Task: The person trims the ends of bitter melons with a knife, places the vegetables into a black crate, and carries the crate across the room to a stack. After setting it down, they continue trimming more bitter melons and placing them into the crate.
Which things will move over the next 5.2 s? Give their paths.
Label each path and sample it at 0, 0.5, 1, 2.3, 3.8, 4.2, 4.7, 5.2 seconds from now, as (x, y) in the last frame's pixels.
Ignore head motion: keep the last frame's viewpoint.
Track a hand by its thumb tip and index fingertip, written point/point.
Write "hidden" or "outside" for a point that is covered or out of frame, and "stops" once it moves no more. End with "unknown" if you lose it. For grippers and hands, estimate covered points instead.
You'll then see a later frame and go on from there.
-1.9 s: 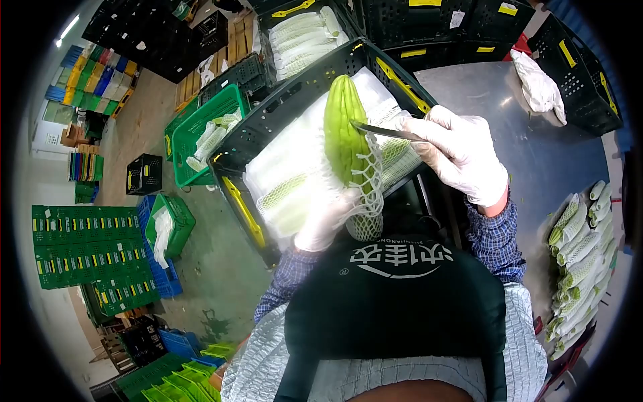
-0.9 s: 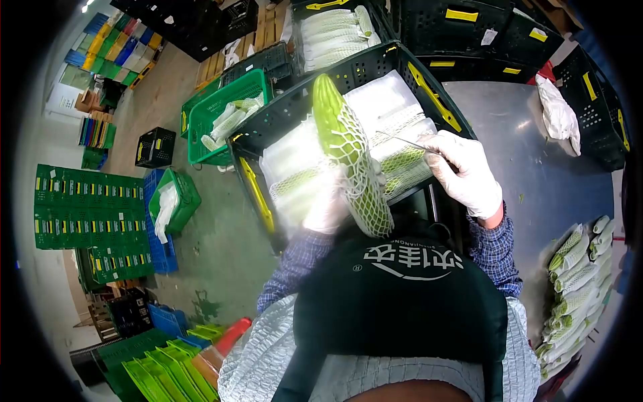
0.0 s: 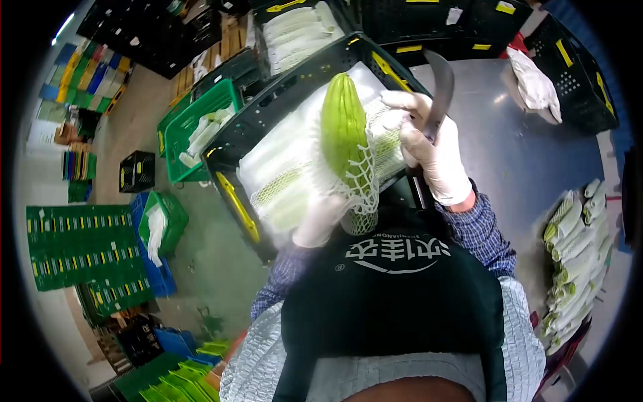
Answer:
curved knife: (438, 109) (404, 82) (416, 96) (440, 118) (364, 130) (334, 175) (373, 108) (359, 132)
bitter melon in foam net: (351, 153) (362, 154) (314, 148) hidden hidden hidden hidden hidden
bitter melon in foam net: hidden hidden hidden hidden (339, 143) (340, 131) (312, 138) (339, 118)
left hand: (361, 185)/(347, 146) (374, 196)/(371, 162) (339, 178)/(323, 139) (315, 151)/(307, 142) (323, 163)/(311, 133) (337, 137)/(318, 101) (325, 143)/(332, 111) (357, 147)/(330, 107)
right hand: (394, 130)/(389, 102) (364, 114)/(367, 99) (369, 117)/(362, 102) (415, 118)/(407, 122) (364, 116)/(363, 87) (355, 171)/(355, 160) (362, 124)/(349, 111) (357, 133)/(379, 122)

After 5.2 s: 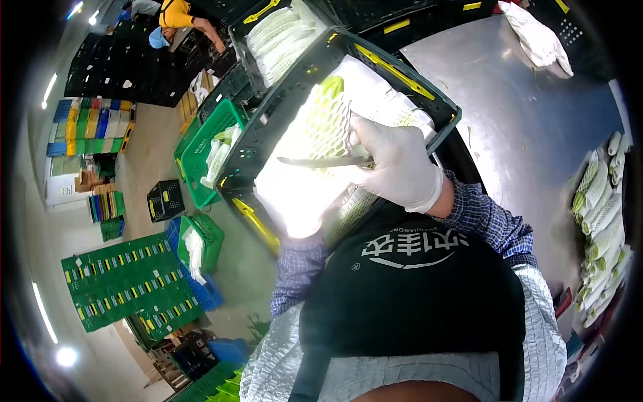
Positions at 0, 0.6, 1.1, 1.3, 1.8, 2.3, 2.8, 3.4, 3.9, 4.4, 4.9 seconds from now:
curved knife: (340, 161) (387, 87) (330, 236) (328, 240) (326, 236) (327, 233) (341, 202) (350, 210) (404, 136) (431, 117) (436, 128)
bitter melon in foam net: (320, 146) (347, 160) (328, 158) (322, 159) (317, 161) (314, 165) (302, 173) (306, 179) (197, 162) hidden hidden
bitter melon in foam net: hidden hidden hidden hidden hidden hidden hidden hidden hidden (350, 139) (362, 123)
left hand: (347, 169)/(312, 131) (363, 191)/(335, 141) (352, 187)/(326, 153) (346, 186)/(322, 154) (340, 176)/(313, 149) (334, 173)/(305, 151) (326, 177)/(302, 162) (342, 185)/(293, 165) (183, 161)/(192, 152) (338, 159)/(328, 147) (361, 127)/(349, 117)
right hand: (338, 162)/(359, 144) (359, 130)/(363, 106) (340, 225)/(343, 215) (338, 229)/(337, 215) (342, 227)/(339, 211) (343, 223)/(342, 211) (353, 201)/(355, 190) (351, 206)/(355, 196) (372, 148)/(370, 127) (398, 129)/(398, 122) (410, 137)/(408, 125)

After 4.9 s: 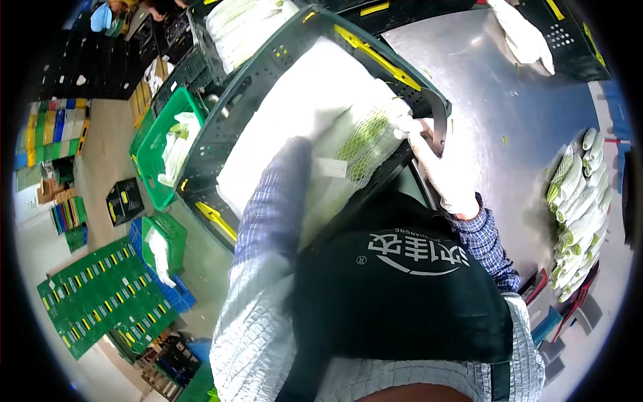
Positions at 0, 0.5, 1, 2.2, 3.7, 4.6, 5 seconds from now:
curved knife: (438, 131) (352, 135) (348, 216) (344, 131) (329, 130) (370, 220) (347, 221)
bitter melon in foam net: (337, 113) (328, 142) (288, 167) (333, 187) (280, 134) (313, 159) (309, 166)
left hand: (336, 116)/(321, 105) (334, 173)/(313, 126) (332, 186)/(311, 138) (340, 209)/(316, 157) (291, 175)/(265, 130) (341, 201)/(337, 150) (329, 204)/(329, 156)
right hand: (410, 139)/(405, 123) (365, 128)/(346, 88) (354, 193)/(328, 181) (376, 100)/(360, 63) (309, 160)/(296, 126) (357, 178)/(339, 151) (345, 202)/(307, 152)

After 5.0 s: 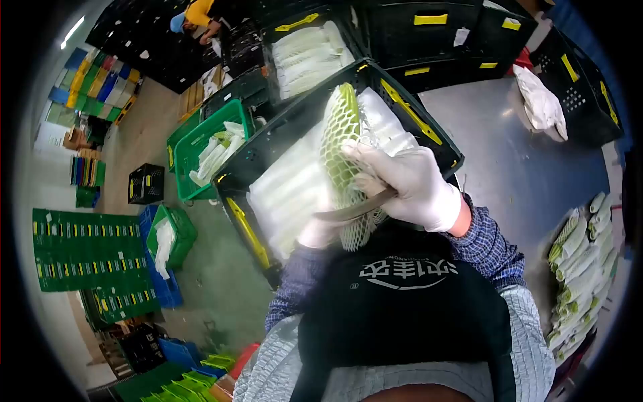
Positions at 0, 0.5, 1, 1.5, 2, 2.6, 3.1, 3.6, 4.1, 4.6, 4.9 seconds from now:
curved knife: (366, 206) (341, 254) (347, 265) (463, 104) (510, 197) (509, 223) (509, 237) (500, 214) (455, 157) (361, 238) (347, 229)
bitter melon in foam net: (347, 163) (345, 162) (328, 173) (354, 162) (503, 186) (524, 324) hidden hidden hidden hidden hidden
bitter melon in foam net: hidden hidden hidden hidden hidden hidden hidden (314, 205) (319, 171) (354, 162) (348, 162)
left hand: (353, 202)/(359, 173) (349, 209)/(351, 180) (339, 204)/(340, 177) (344, 191)/(346, 168) (471, 177)/(479, 164) (411, 144)/(412, 138) (293, 187)/(290, 181) (306, 218)/(302, 203) (333, 179)/(320, 147) (352, 184)/(353, 165) (345, 188)/(348, 169)
right hand: (367, 195)/(350, 147) (359, 232)/(332, 224) (356, 251)/(333, 244) (438, 129)/(446, 99) (493, 217)/(490, 195) (520, 320)/(522, 326) (504, 255)/(505, 246) (500, 233)/(496, 225) (436, 166)/(436, 143) (369, 202)/(356, 194) (369, 205)/(347, 193)

